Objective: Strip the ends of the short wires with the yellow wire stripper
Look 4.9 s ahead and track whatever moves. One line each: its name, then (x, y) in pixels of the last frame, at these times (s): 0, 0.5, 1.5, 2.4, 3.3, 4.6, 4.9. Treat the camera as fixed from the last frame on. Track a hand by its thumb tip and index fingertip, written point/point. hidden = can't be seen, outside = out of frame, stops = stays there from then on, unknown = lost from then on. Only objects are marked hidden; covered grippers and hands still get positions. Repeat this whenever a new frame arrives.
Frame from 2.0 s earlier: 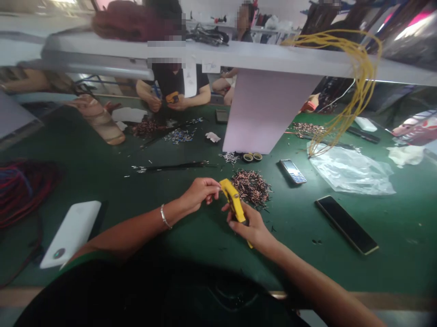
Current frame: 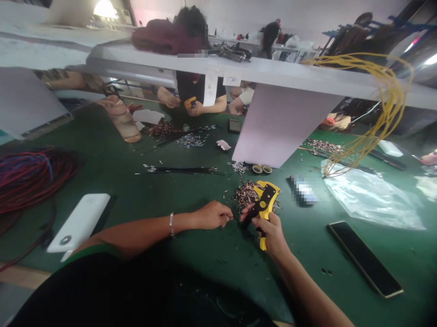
yellow wire stripper: (265, 203) (268, 202) (260, 206) (251, 215) (247, 217) (244, 219) (241, 220)
short black wire: (234, 217) (233, 217) (234, 219) (228, 194) (227, 199) stops
left hand: (225, 219)/(232, 224) (225, 218)/(232, 223) (233, 217)/(232, 222) (225, 195)/(224, 198) (223, 198)/(226, 200) stops
right hand: (251, 220)/(249, 210) (254, 220)/(250, 209) (251, 228)/(246, 213) (243, 241)/(235, 223) (239, 240)/(233, 227) (232, 237)/(235, 234) (230, 236)/(233, 233)

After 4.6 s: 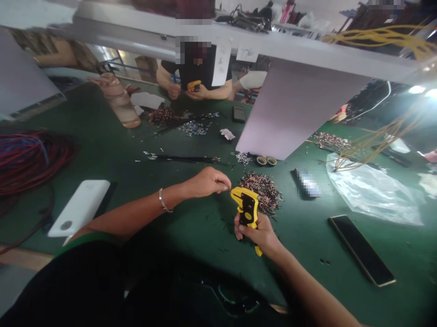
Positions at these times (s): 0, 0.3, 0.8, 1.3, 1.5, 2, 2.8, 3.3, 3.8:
yellow wire stripper: (248, 210) (245, 210) (243, 211) (242, 209) (242, 208) (247, 206) (261, 202) stops
short black wire: (230, 189) (229, 188) (228, 188) (227, 187) (226, 187) (227, 184) (238, 209) (239, 212) (241, 216)
left hand: (226, 188)/(229, 192) (227, 188)/(228, 191) (227, 188)/(227, 191) (224, 186)/(226, 189) (223, 185)/(226, 189) (224, 184)/(225, 188) (234, 207)/(234, 213) (234, 214)/(233, 218) (231, 220)/(230, 226)
right hand: (235, 227)/(238, 224) (233, 226)/(236, 223) (235, 229)/(235, 225) (233, 227)/(235, 222) (232, 226)/(235, 222) (235, 223)/(238, 219) (244, 217)/(245, 212) (245, 218)/(248, 213) (248, 215)/(248, 210)

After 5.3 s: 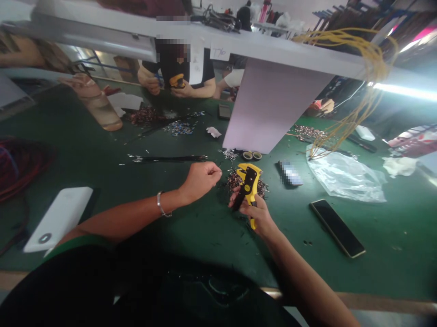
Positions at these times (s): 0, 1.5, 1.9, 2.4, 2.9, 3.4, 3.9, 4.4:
yellow wire stripper: (249, 184) (251, 185) (250, 184) (246, 186) (243, 188) (240, 186) (239, 183) (239, 181)
short black wire: (221, 174) (231, 177) (233, 184) (234, 187) (233, 187) (231, 184) (229, 181) (228, 178)
left hand: (218, 174)/(219, 179) (229, 179)/(230, 184) (231, 185)/(231, 191) (234, 189)/(233, 195) (232, 190)/(231, 196) (228, 187)/(229, 192) (227, 184)/(227, 189) (228, 181)/(229, 183)
right hand: (241, 211)/(236, 191) (241, 209)/(237, 191) (240, 209)/(237, 192) (236, 211)/(233, 200) (233, 208)/(233, 201) (230, 203)/(232, 198) (227, 197)/(231, 195) (228, 195)/(231, 193)

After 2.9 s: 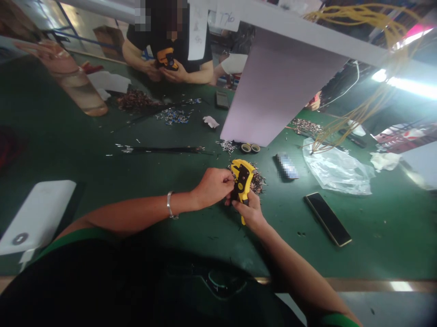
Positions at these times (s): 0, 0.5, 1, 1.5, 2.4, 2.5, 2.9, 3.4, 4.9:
yellow wire stripper: (243, 182) (240, 180) (238, 177) (238, 175) (244, 177) (246, 181) (245, 182) (243, 182) (233, 180)
short black wire: (233, 181) (231, 178) (229, 175) (228, 171) (222, 162) (225, 163) (225, 166) (225, 167) (220, 163)
left hand: (232, 184)/(231, 190) (227, 181)/(229, 186) (226, 178)/(226, 183) (227, 174)/(228, 176) (222, 164)/(222, 165) (222, 164)/(222, 165) (224, 167)/(224, 169) (223, 168)/(225, 169) (217, 165)/(221, 166)
right hand: (232, 202)/(232, 195) (228, 197)/(231, 192) (226, 192)/(229, 190) (226, 190)/(230, 187) (235, 203)/(233, 189) (235, 206)/(232, 191) (235, 208)/(231, 193) (235, 209)/(229, 194) (224, 201)/(226, 195)

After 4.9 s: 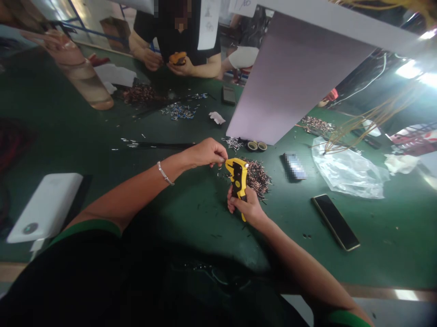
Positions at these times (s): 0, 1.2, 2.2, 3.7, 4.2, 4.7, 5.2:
yellow wire stripper: (238, 178) (261, 170) (268, 173) (252, 174) (249, 176) (248, 176) (251, 173)
short black wire: (226, 161) (229, 163) (239, 183) (238, 176) (237, 177) (238, 178) (237, 173)
left hand: (223, 162)/(226, 164) (227, 165)/(229, 168) (233, 183)/(238, 190) (237, 176)/(239, 182) (237, 178)/(237, 185) (237, 179)/(237, 185) (233, 175)/(238, 180)
right hand: (229, 199)/(231, 194) (245, 191)/(246, 182) (246, 192)/(249, 184) (238, 196)/(238, 185) (237, 194)/(239, 188) (237, 194)/(240, 190) (240, 189)/(243, 186)

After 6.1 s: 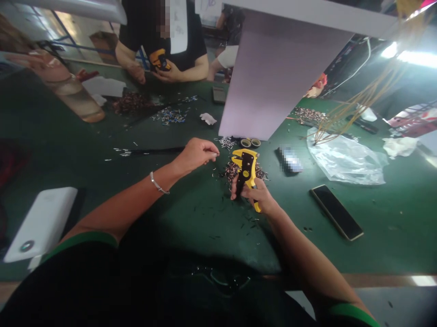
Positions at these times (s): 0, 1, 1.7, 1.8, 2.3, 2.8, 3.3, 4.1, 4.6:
yellow wire stripper: (247, 169) (240, 174) (237, 174) (234, 174) (233, 173) (233, 172) (231, 172) (238, 171) (248, 167)
right hand: (241, 194)/(235, 181) (236, 200)/(230, 187) (228, 196)/(229, 189) (228, 195)/(229, 189) (226, 194)/(229, 187) (226, 193)/(229, 186) (225, 192)/(229, 186) (229, 192)/(232, 185) (236, 186)/(237, 179)

